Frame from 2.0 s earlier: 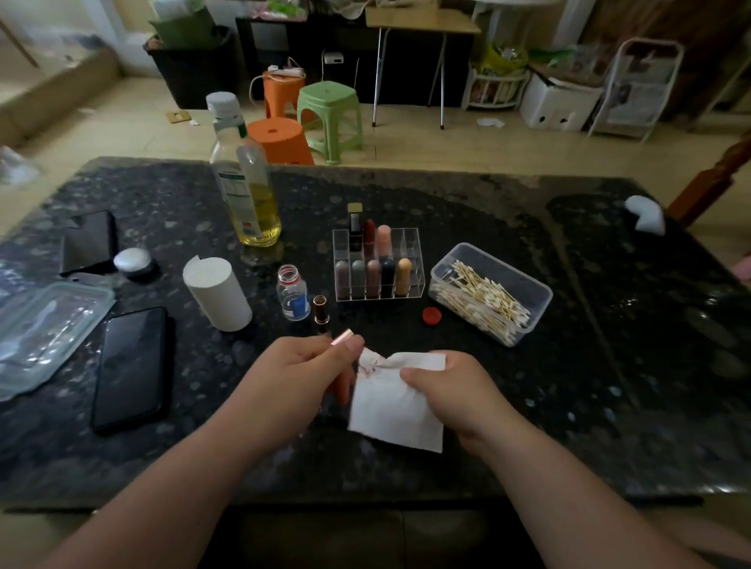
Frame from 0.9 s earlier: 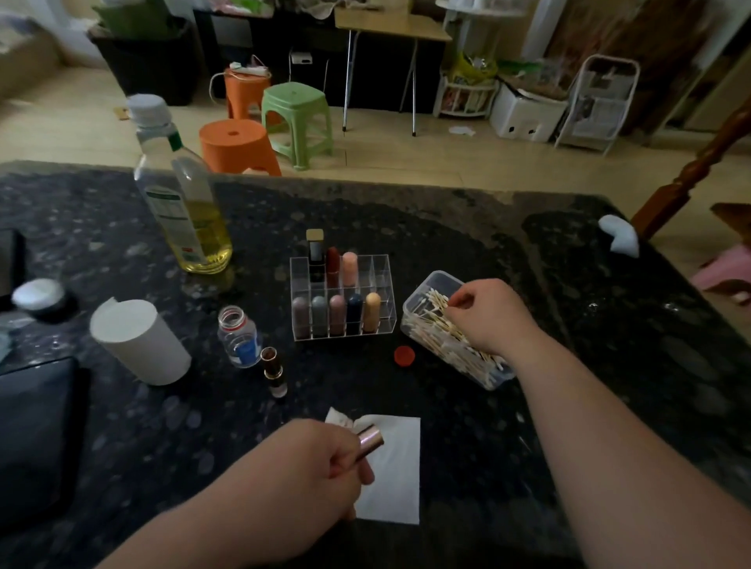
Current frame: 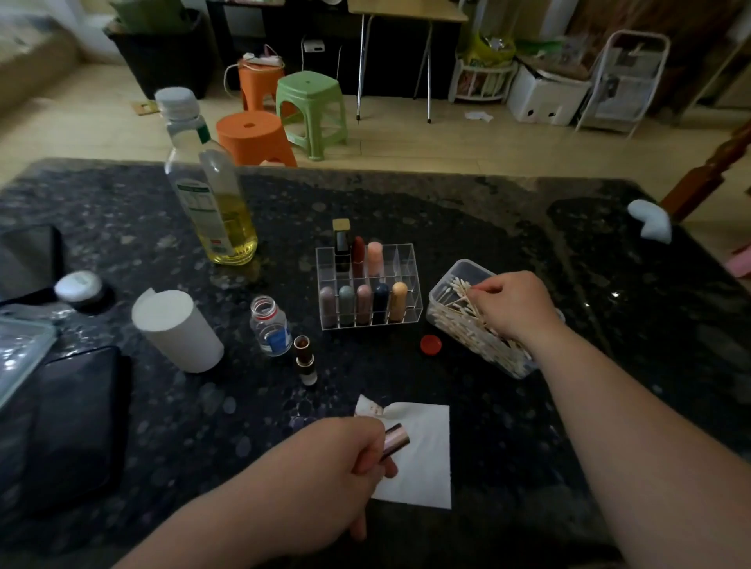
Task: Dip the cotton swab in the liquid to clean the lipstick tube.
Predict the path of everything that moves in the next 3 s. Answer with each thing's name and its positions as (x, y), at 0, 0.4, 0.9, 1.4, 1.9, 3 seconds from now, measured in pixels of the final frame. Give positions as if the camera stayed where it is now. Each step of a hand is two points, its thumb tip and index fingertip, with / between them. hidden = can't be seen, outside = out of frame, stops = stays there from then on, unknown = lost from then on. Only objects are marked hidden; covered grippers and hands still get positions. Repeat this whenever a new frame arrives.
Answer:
shiny pink-purple lipstick cap: (393, 442) (374, 447) (377, 439) (377, 419) (399, 404) (375, 399)
single wooden cotton swab: hidden (501, 235) (478, 368) (478, 340) (449, 331) (446, 333)
clear plastic box of cotton swabs: (490, 319) (490, 319) (490, 319) (504, 300) stops
left hand: (376, 460)/(359, 469) (387, 464)/(383, 454) (389, 457)/(388, 428) (395, 422)/(388, 399) (393, 397)/(406, 410) (374, 392)/(366, 408)
right hand: (473, 285)/(470, 287) (504, 229)/(496, 237) (471, 373)/(459, 344) (473, 311)/(471, 314) (457, 327)/(448, 322) (450, 329)/(450, 332)

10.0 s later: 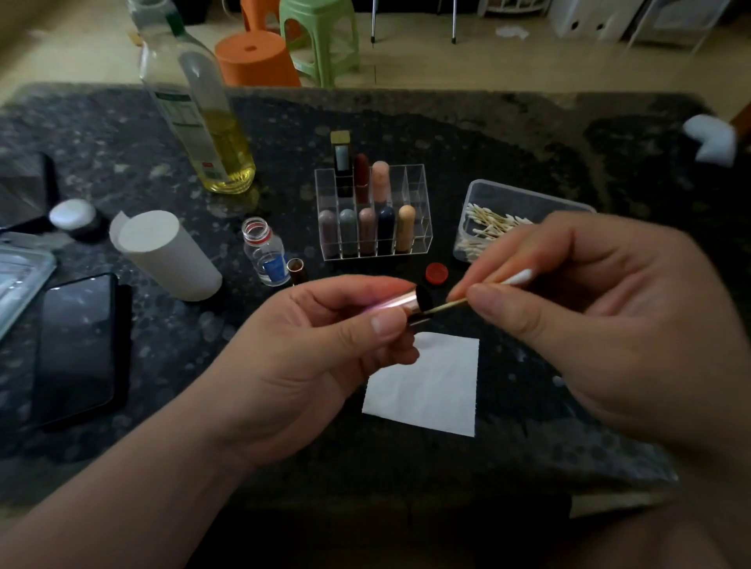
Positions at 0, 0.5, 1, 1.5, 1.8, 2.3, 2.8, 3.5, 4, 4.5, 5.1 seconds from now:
white stained tissue: (425, 384) (425, 384) (425, 384) (425, 384) (425, 384) (425, 384) (409, 390) outside hidden hidden hidden
shiny pink-purple lipstick cap: (400, 310) (392, 305) (388, 291) (366, 290) (347, 294) (342, 297) (341, 285) (369, 406) (374, 398) (365, 356) (350, 377)
single wooden cotton swab: (469, 285) (459, 290) (456, 316) (455, 278) (454, 281) (448, 281) (452, 287) stops

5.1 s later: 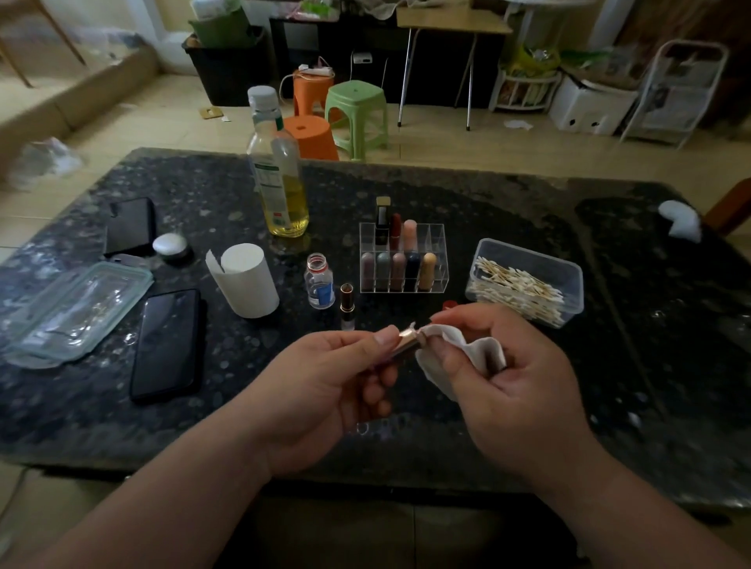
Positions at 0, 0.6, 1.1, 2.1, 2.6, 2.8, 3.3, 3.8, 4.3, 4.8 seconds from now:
white stained tissue: (455, 358) (400, 364) (378, 366) (363, 356) (389, 380) (403, 382) (418, 396) (454, 349) (482, 352) (488, 353)
shiny pink-purple lipstick cap: (400, 343) (382, 349) (376, 356) (372, 359) (377, 347) (385, 351) (393, 376) (380, 361) (387, 363) (400, 367)
left hand: (396, 336)/(412, 358) (379, 342)/(401, 354) (389, 324)/(395, 378) (393, 333)/(396, 389) (395, 356)/(399, 359) (403, 362)/(404, 359) (407, 381)/(402, 392) (398, 374)/(397, 353) (401, 370)/(398, 350) (371, 364)/(357, 349)
right hand: (437, 339)/(428, 320) (387, 379)/(392, 342) (402, 374)/(414, 333) (405, 373)/(400, 332) (405, 364)/(398, 333) (414, 361)/(411, 320) (405, 388)/(393, 343) (451, 323)/(442, 312) (469, 321)/(459, 311) (459, 334)/(455, 323)

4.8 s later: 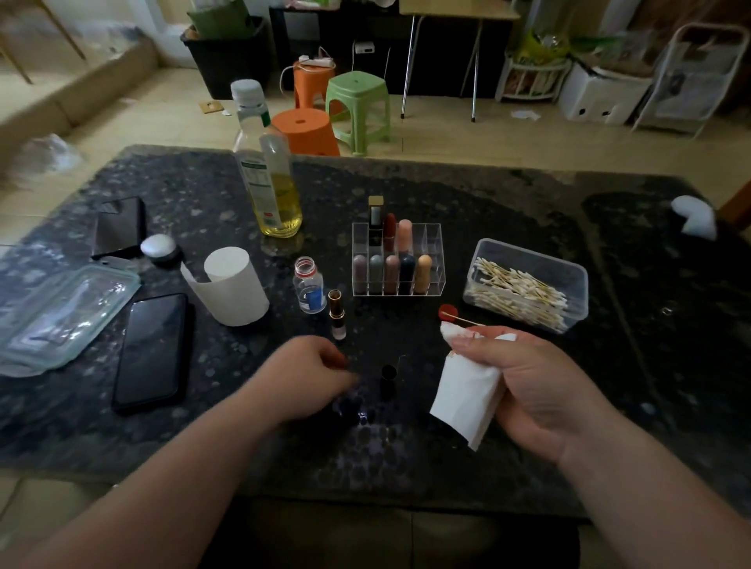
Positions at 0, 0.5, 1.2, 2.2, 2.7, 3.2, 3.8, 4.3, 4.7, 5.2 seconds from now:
white stained tissue: (469, 385) (447, 386) (453, 362) (425, 388) (433, 408) (420, 425) (438, 407) (444, 409) (468, 411) (458, 424)
rose-gold lipstick tube: (337, 314) (335, 311) (416, 320) (435, 342) (425, 333) (419, 342) (443, 336) (436, 345) (449, 357) (457, 339)
left hand: (359, 374)/(347, 358) (349, 326)/(338, 314) (419, 347)/(450, 363) (439, 396)/(444, 396) (424, 371)/(439, 393) (428, 400)/(419, 403) (430, 373)/(450, 403) (436, 387)/(469, 422) (439, 386)/(477, 428) (470, 403)/(461, 417)
right hand: (449, 347)/(447, 334) (440, 342)/(438, 341) (490, 309)/(432, 326) (435, 363)/(420, 355) (444, 343)/(418, 344) (439, 365)/(421, 360) (461, 349)/(441, 340) (450, 361)/(435, 353) (465, 351)/(446, 348) (469, 349)/(455, 344)

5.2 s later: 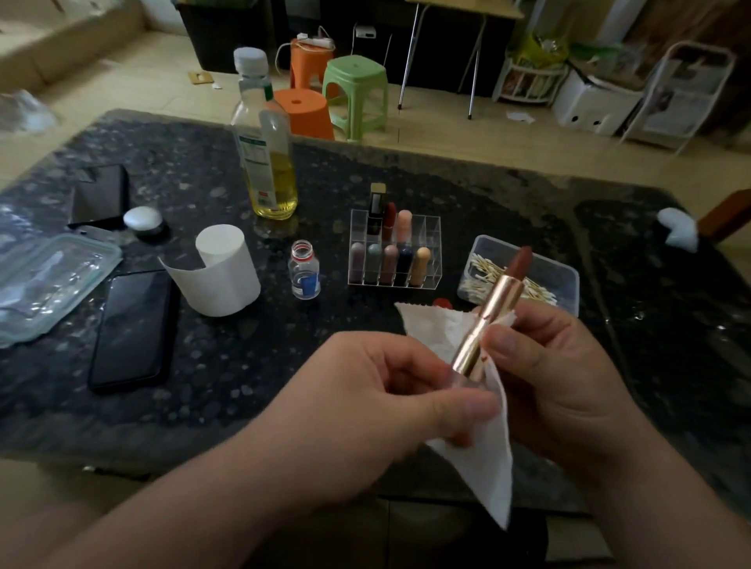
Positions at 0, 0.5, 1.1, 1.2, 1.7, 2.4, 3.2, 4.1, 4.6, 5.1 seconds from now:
white stained tissue: (475, 417) (456, 384) (446, 374) (454, 385) (455, 395) (455, 415) (469, 418) (465, 393) (465, 393) (522, 424)
rose-gold lipstick tube: (481, 331) (476, 333) (469, 337) (472, 337) (473, 338) (472, 367) (478, 366) (473, 353) stops
left hand: (486, 396)/(473, 409) (474, 396)/(478, 401) (478, 398)/(466, 398) (471, 406)/(464, 404) (485, 406)/(478, 392) (459, 432)/(458, 422) (457, 402)/(477, 435) (467, 402)/(466, 400) (474, 412)/(484, 396) (488, 398)/(513, 447)
right hand: (493, 342)/(473, 336) (473, 349)/(459, 337) (467, 349)/(452, 336) (474, 348)/(458, 334) (473, 352)/(457, 336) (477, 369)/(449, 356) (478, 374)/(458, 355) (485, 359)/(470, 345) (482, 359)/(472, 343) (501, 335)/(469, 338)

